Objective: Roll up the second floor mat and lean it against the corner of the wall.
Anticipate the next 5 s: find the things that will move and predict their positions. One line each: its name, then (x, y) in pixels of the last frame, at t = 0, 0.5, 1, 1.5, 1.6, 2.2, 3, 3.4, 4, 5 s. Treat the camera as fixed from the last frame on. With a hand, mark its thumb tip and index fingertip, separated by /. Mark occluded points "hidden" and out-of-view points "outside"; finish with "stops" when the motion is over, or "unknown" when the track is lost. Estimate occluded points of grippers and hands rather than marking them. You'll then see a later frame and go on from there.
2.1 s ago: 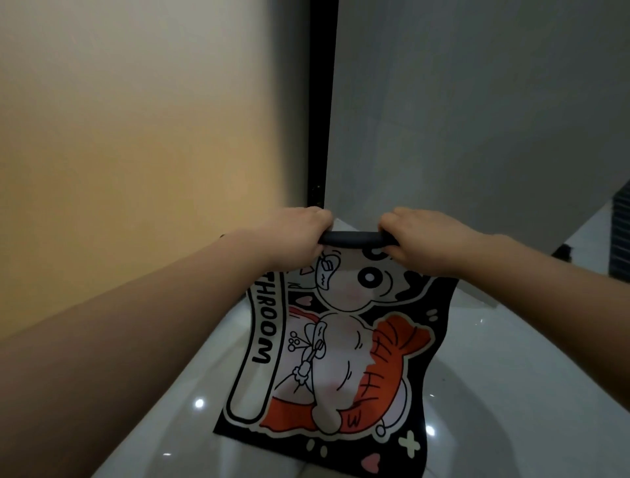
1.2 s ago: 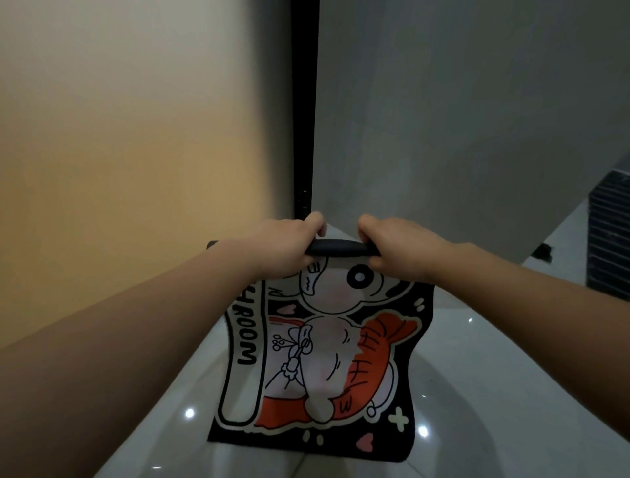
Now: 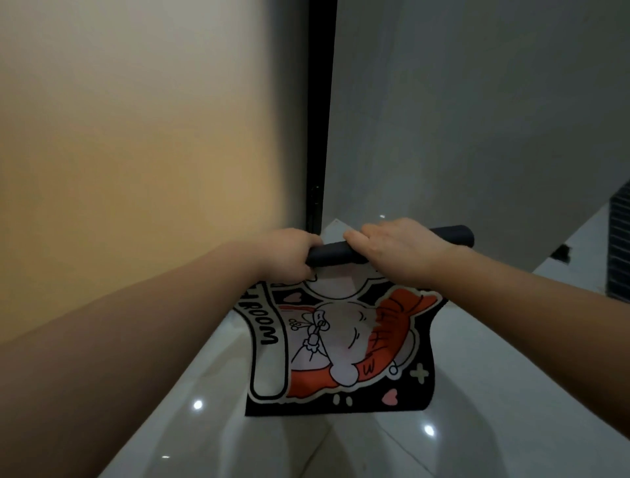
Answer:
cartoon bathroom mat with dark backing: (340, 320) (334, 313) (323, 300) (341, 278) (330, 275) (342, 261) (334, 257) (344, 256) (345, 251) (331, 248)
left hand: (313, 273)/(319, 261) (321, 264)/(318, 238) (321, 237)/(326, 222) (311, 248)/(319, 232) (312, 235)/(321, 221) (317, 243)/(324, 226) (318, 237)/(329, 218) (331, 261)/(335, 221) (331, 255)/(334, 212) (313, 248)/(313, 227)
right hand: (369, 246)/(347, 234) (356, 246)/(354, 238) (359, 272)/(357, 255) (351, 239)/(354, 223) (356, 260)/(354, 241) (350, 240)/(354, 217) (354, 250)/(349, 229) (363, 233)/(359, 222) (365, 239)/(361, 226) (347, 261)/(337, 232)

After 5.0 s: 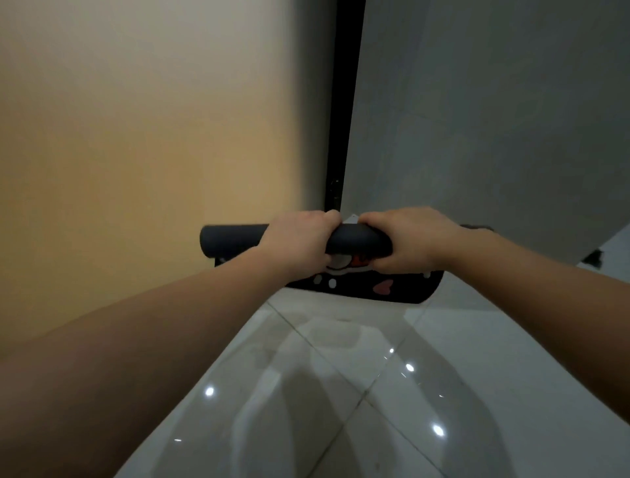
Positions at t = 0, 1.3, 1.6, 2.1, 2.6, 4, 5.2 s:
cartoon bathroom mat with dark backing: (352, 246) (352, 249) (351, 248) (378, 261) (365, 272) (187, 290) hidden
left hand: (334, 245)/(334, 224) (344, 264)/(344, 240) (348, 259)/(349, 231) (381, 291)/(372, 262) (386, 312)/(367, 284) (240, 319)/(251, 281) unknown
right hand: (368, 260)/(359, 230) (381, 257)/(371, 241) (396, 261)/(386, 244) (386, 231)/(389, 208) (330, 198)/(335, 212) (248, 246)/(229, 230) outside

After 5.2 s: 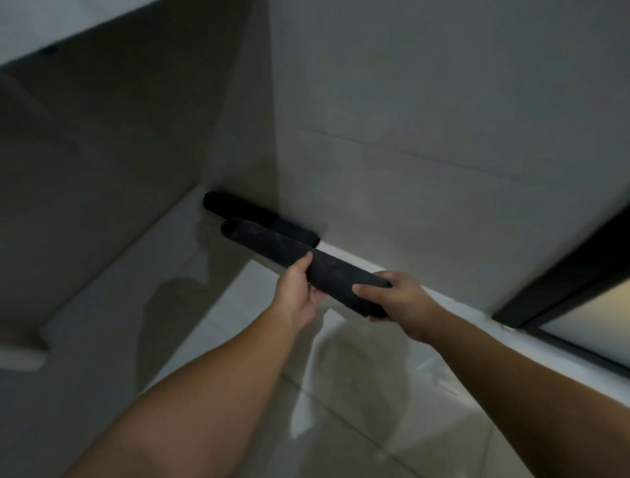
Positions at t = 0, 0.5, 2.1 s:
cartoon bathroom mat with dark backing: (313, 266) (255, 243) (254, 230)
left hand: (317, 259)/(328, 260) (278, 252)/(276, 254) (288, 273)/(281, 261)
right hand: (354, 289)/(360, 287) (304, 281)/(292, 259) (324, 266)/(313, 251)

